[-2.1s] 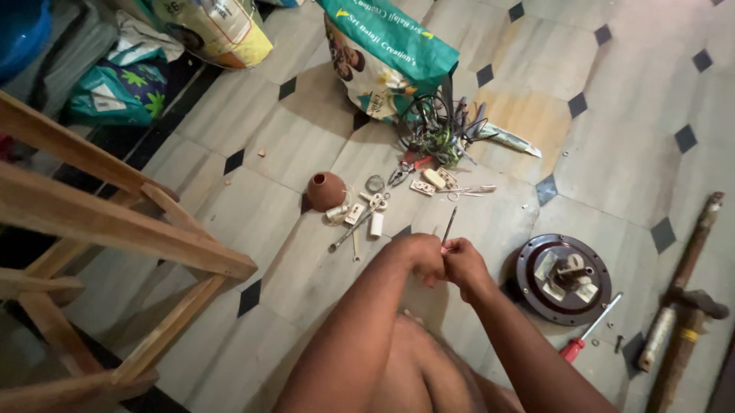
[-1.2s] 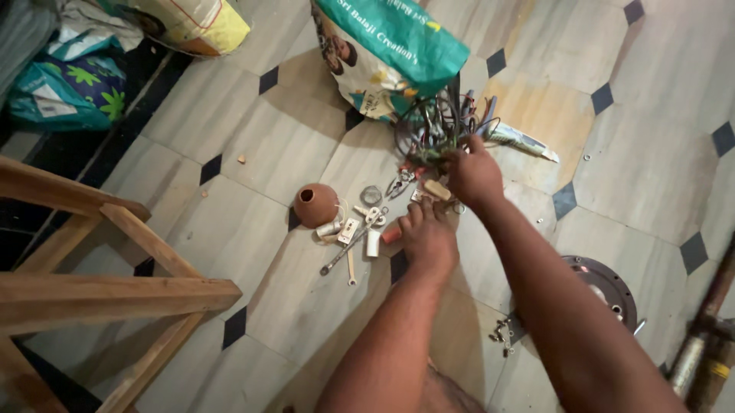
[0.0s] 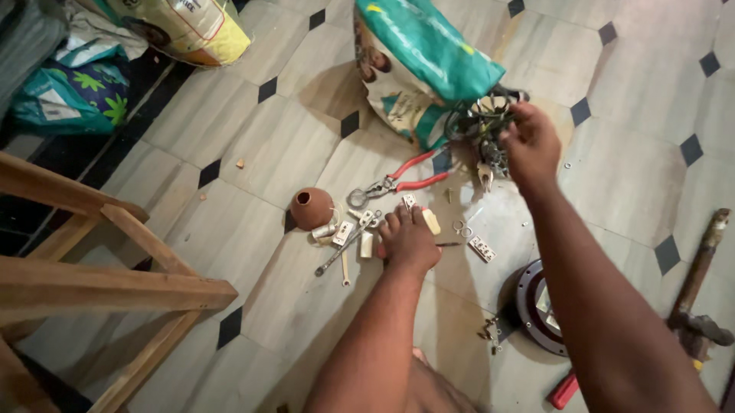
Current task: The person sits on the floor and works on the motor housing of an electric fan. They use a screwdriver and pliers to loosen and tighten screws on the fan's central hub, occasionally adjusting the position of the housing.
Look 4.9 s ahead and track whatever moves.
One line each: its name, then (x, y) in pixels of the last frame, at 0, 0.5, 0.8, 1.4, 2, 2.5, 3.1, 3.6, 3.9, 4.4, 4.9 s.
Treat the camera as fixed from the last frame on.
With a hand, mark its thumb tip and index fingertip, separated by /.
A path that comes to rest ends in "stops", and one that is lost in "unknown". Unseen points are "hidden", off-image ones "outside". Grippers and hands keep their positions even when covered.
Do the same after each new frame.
small pale spanner: (345, 268) (345, 268) (345, 268) (345, 268) (345, 268) (345, 268) hidden hidden hidden (401, 243) (399, 246)
tangled bundle of wires: (485, 126) (480, 149) stops
teal printed bag: (419, 67) (427, 79) stops
long steel spanner: (343, 247) (343, 247) (343, 247) (397, 227) (434, 228) (423, 227) (410, 220) stops
white cylindrical capacitor: (366, 244) (366, 244) (366, 244) (366, 244) (366, 244) (366, 244) (366, 244) (386, 224) (373, 227) stops
left hand: (439, 250)/(412, 206) (412, 213)/(389, 194) (410, 242)/(395, 229) (453, 227)/(457, 196) (416, 233)/(420, 225) (397, 225)/(405, 225) (398, 265)/(395, 256) (407, 230)/(407, 226) (399, 243)/(391, 239) (383, 236)/(386, 240) (384, 242)/(378, 243)
right hand: (504, 130)/(514, 102) (420, 215)/(426, 206) (401, 236)/(398, 216) (450, 220)/(441, 198) (453, 225)/(454, 221) (449, 264)/(449, 262) (412, 262)/(407, 259) (429, 252)/(428, 237) (420, 246)/(420, 229) (409, 247)/(415, 232) (408, 248)/(412, 240)

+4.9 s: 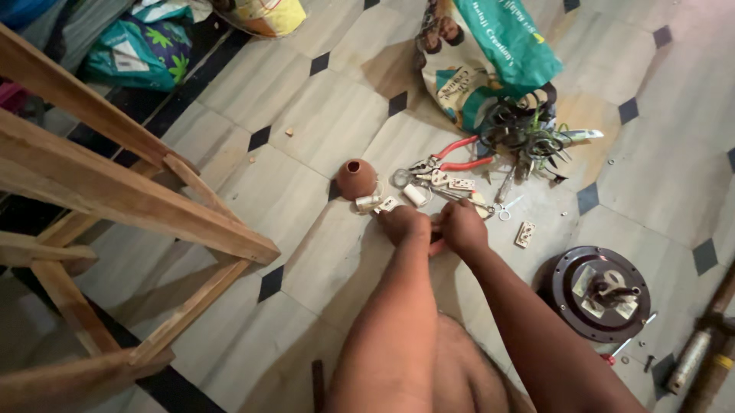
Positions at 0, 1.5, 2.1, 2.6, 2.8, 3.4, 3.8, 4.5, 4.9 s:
small pale spanner: (435, 218) (603, 332) (617, 348) (648, 351) (662, 355) (630, 349) (617, 349) (604, 346) (610, 341)
round maroon fan motor housing: (602, 293) (587, 287) (590, 289) (595, 293) (604, 295) (600, 290) (601, 293) (623, 301) (635, 295)
left hand: (417, 216)/(410, 217) (549, 304)/(554, 253) (558, 332)/(584, 260) (556, 305)/(588, 261) (608, 339)/(605, 314) (589, 315)/(591, 281) (577, 340)/(586, 247) (565, 339)/(592, 251) (583, 338)/(577, 244)
right hand: (440, 224)/(444, 217) (583, 333)/(583, 341) (603, 346)/(591, 355) (623, 344)/(619, 347) (632, 345)/(630, 346) (607, 344)/(600, 342) (598, 345)/(588, 354) (591, 345)/(592, 349) (591, 339)/(574, 353)

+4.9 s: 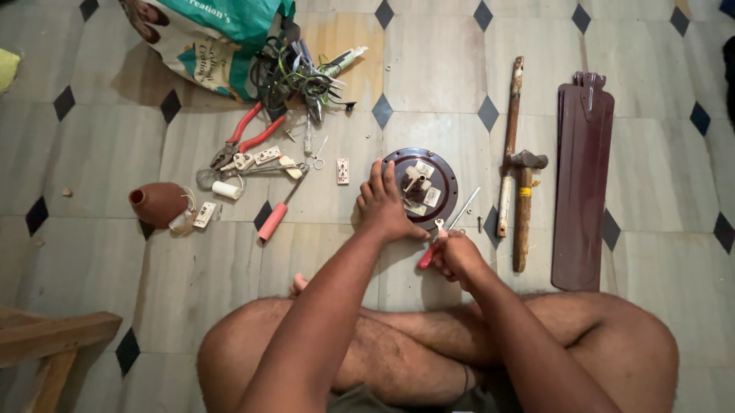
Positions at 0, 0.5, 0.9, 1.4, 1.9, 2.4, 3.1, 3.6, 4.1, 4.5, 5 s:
left hand: (424, 237)/(385, 160) (421, 236)/(386, 158) (415, 241)/(390, 157) (422, 235)/(384, 158) (422, 234)/(384, 158) (422, 234)/(386, 158) (418, 240)/(389, 160) (411, 242)/(395, 161) (416, 239)/(387, 161) (408, 242)/(393, 159) (416, 239)/(385, 161)
right hand: (442, 231)/(432, 250) (442, 229)/(440, 236) (444, 236)/(448, 234) (450, 227)/(446, 243) (443, 224)/(449, 229) (438, 225)/(446, 230) (433, 231)/(442, 234) (445, 237)/(447, 230) (431, 222)/(432, 241) (431, 238)/(438, 236) (436, 225)/(440, 237)

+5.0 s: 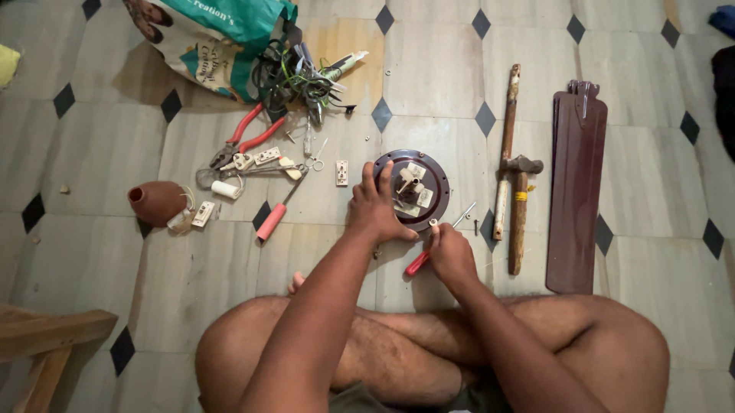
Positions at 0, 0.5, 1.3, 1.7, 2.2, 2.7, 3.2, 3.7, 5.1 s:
small pale spanner: (435, 226) (433, 224) (429, 226) (426, 228) (431, 224) (424, 226) (425, 227) (428, 228) (452, 201)
left hand: (413, 239)/(384, 161) (414, 238)/(383, 160) (407, 243)/(376, 166) (402, 243)/(380, 164) (411, 242)/(374, 167) (397, 244)/(380, 165) (403, 240)/(379, 161) stops
right hand: (433, 225)/(437, 238) (431, 224)/(436, 234) (427, 225)/(435, 234) (429, 236)/(434, 233) (426, 223)/(434, 233) (435, 240)/(434, 232) (428, 229)/(434, 230) (427, 226)/(431, 233) (450, 208)/(460, 196)

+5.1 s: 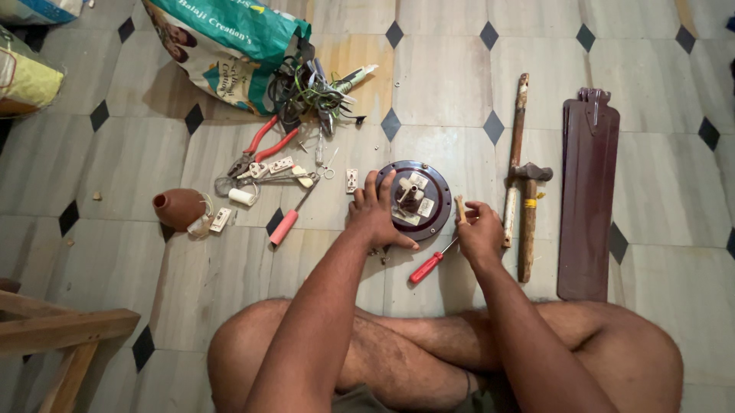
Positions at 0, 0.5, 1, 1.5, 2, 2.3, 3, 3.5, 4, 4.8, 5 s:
red-handled pliers: (257, 150) (257, 150) (257, 150) (257, 150) (257, 150) (257, 150) (273, 135) (322, 168) (322, 177) (270, 170) (266, 170)
small pale spanner: (462, 211) (457, 205) (456, 191) stops
left hand: (412, 251)/(388, 169) (411, 251)/(388, 169) (379, 239)/(372, 178) (380, 226)/(372, 192) (361, 211)/(345, 202) (324, 155)/(309, 140) (271, 138)/(273, 136) (314, 174)/(316, 170) (323, 185)/(323, 178) (282, 161)/(280, 159) (300, 154)/(284, 161)
right hand: (459, 218)/(469, 206) (451, 222)/(458, 215) (455, 213)/(464, 214) (429, 210)/(437, 202) (356, 175)/(363, 171) (323, 155)/(325, 147) (349, 181)/(351, 178) (386, 185)/(388, 175) (324, 198)/(331, 161) (288, 188)/(273, 157) (276, 181)/(267, 169)

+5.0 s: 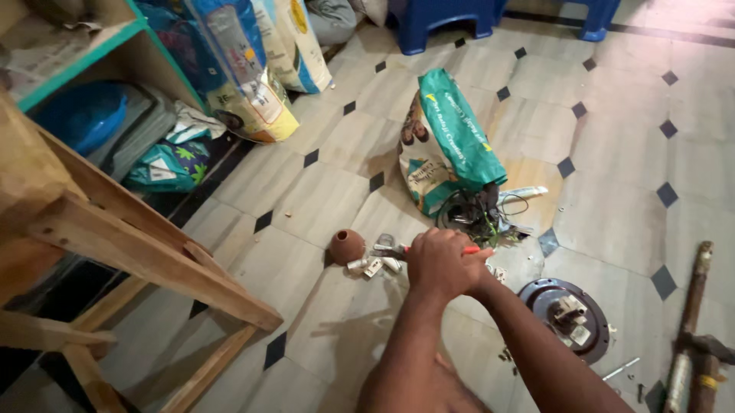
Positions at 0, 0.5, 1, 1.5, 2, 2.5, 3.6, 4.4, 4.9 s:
red-handled pliers: (431, 250) (456, 241) (594, 288) (633, 378) (607, 348) (607, 341) (583, 343) (610, 378) (601, 372)
left hand: (488, 253)/(467, 253) (494, 261)/(459, 224) (606, 375)/(607, 331) (629, 387)/(616, 378) (597, 344)/(592, 336) (594, 343)/(585, 338) (529, 360)/(534, 284) (536, 368)/(536, 284) (535, 358)/(528, 280)
right hand: (432, 262)/(424, 248) (449, 258)/(443, 249) (625, 305)/(583, 293) (669, 351)/(645, 347) (560, 360)/(618, 329) (567, 339)/(615, 327) (567, 368)/(576, 335) (619, 392)/(621, 369) (620, 393)/(618, 374)

